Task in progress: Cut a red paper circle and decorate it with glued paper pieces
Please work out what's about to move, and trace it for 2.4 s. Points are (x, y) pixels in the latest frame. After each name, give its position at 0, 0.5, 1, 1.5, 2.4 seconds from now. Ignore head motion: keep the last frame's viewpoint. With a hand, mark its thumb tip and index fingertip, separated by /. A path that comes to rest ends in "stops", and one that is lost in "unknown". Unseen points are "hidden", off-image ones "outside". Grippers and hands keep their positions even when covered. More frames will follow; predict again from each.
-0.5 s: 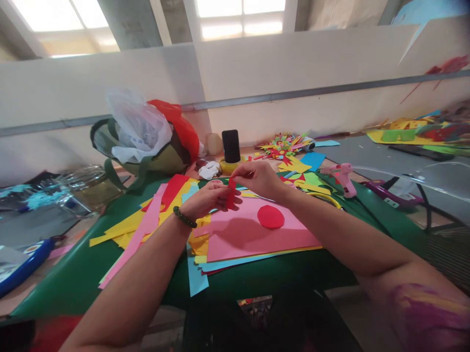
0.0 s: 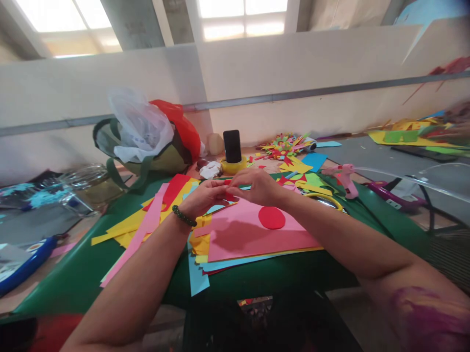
small red paper strip: (228, 184) (232, 189) (232, 184) (233, 180) (244, 175)
left hand: (235, 188)/(235, 189) (237, 184)/(240, 186) (239, 189)/(238, 191) (234, 179)/(232, 181) (211, 185)/(210, 188)
right hand: (228, 188)/(230, 192) (234, 184)/(234, 174) (233, 184)/(235, 173) (235, 172)/(240, 166) (248, 174)/(248, 171)

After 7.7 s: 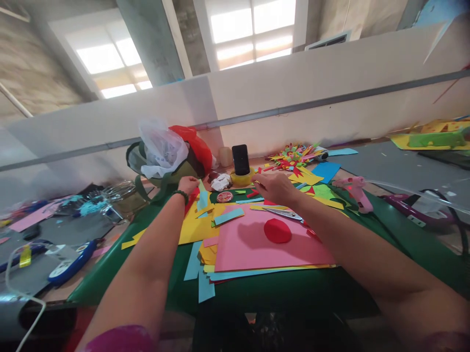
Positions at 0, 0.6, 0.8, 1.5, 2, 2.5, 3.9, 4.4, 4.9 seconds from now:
light green paper piece: hidden (231, 188) (236, 193) (232, 194) (234, 190) (238, 187) (250, 221) (243, 204) (241, 198)
right hand: (257, 182)/(254, 183) (242, 190)/(241, 186) (240, 197)/(243, 188) (241, 209)/(235, 201) (245, 185)/(246, 182) (247, 188)/(246, 184) (256, 220)/(250, 215) (249, 204)/(246, 197) (241, 198)/(248, 196)

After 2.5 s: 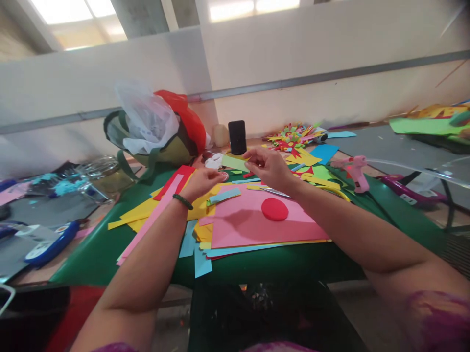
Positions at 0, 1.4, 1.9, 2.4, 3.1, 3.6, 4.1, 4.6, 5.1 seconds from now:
light green paper piece: (235, 163) (245, 201) (239, 182) (238, 175) (237, 171) (234, 177) (236, 174) (237, 173) (240, 180)
left hand: (227, 175)/(222, 180) (225, 194)/(227, 192) (235, 173)/(234, 179) (239, 175)/(236, 181) (234, 176)/(235, 171) (235, 179)/(228, 181) (239, 177)/(236, 184) (242, 178)/(240, 185) (243, 179)/(235, 189)
right hand: (245, 165)/(244, 161) (252, 200)/(246, 195) (246, 182)/(243, 176) (238, 175)/(246, 173) (243, 169)/(239, 165) (239, 185)/(235, 182) (237, 178)/(246, 180) (238, 177)/(247, 181) (238, 176)/(243, 179)

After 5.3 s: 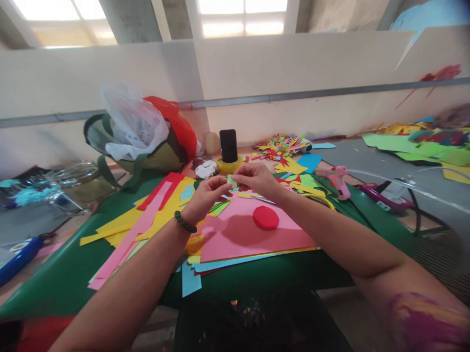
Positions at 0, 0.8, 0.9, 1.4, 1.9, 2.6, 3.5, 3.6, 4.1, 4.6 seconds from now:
light green paper piece: (232, 183) (231, 184) (231, 183) (230, 183) (232, 183) (243, 199) (235, 218) stops
pink hot glue gun: (336, 178) (336, 178) (336, 178) (336, 178) (336, 178) (336, 178) (289, 190) (275, 196) (261, 204) (260, 203)
left hand: (236, 185)/(230, 187) (235, 185)/(227, 186) (235, 185)/(227, 186) (238, 189)/(231, 182) (235, 190)/(232, 184) (247, 204)/(241, 198) (223, 215)/(232, 223) stops
right hand: (229, 178)/(234, 181) (236, 184)/(237, 188) (235, 184)/(236, 188) (236, 184)/(237, 188) (236, 186)/(236, 190) (335, 189)/(339, 186) (273, 209)/(270, 203) (269, 213)/(265, 208) (257, 219)/(258, 220) (258, 218)/(255, 216)

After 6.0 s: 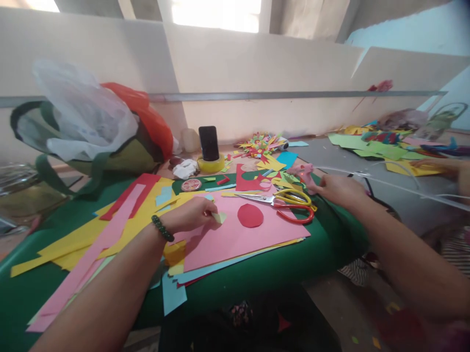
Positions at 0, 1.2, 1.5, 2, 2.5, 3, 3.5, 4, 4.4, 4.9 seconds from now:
light green paper piece: (220, 217) (222, 185) (221, 185) (222, 187) (224, 186) (227, 192) stops
left hand: (211, 220)/(216, 226) (225, 187)/(218, 189) (224, 185)/(217, 180) (225, 187)/(219, 190) (226, 188)/(223, 189) (232, 192)/(224, 194) (232, 195)/(224, 198) (228, 194)/(221, 197) stops
right hand: (302, 185)/(317, 192) (225, 190)/(227, 191) (224, 192)/(225, 194) (225, 193)/(227, 197) (222, 189)/(229, 195) (224, 194)/(232, 200) (223, 199)/(232, 203) (225, 199)/(228, 200) stops

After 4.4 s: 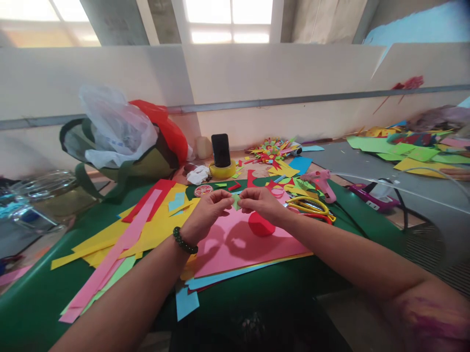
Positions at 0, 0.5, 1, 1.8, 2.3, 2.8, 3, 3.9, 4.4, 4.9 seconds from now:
light green paper piece: (236, 201) (236, 200) (236, 200) (237, 199) (228, 197) (230, 193) (229, 192) (241, 206) (233, 198) (237, 201)
red-handled scissors: (292, 209) (292, 209) (292, 209) (292, 209) (292, 209) (295, 204) (313, 196) (259, 193) (312, 206) (304, 225)
left hand: (240, 200)/(233, 201) (240, 201)/(234, 201) (230, 201)/(232, 193) (240, 201)/(234, 199) (227, 196)/(221, 194) (231, 194)/(223, 191) (230, 193)/(221, 191) (245, 209)/(239, 208) (237, 199)/(228, 197) (240, 203)/(231, 202)
right hand: (237, 203)/(239, 205) (237, 203)/(240, 203) (236, 201)/(239, 200) (235, 199)/(240, 203) (269, 185)/(267, 188) (302, 212)/(294, 191) (309, 212)/(299, 186) (242, 204)/(249, 186) (297, 214)/(292, 210) (290, 257)/(285, 214)

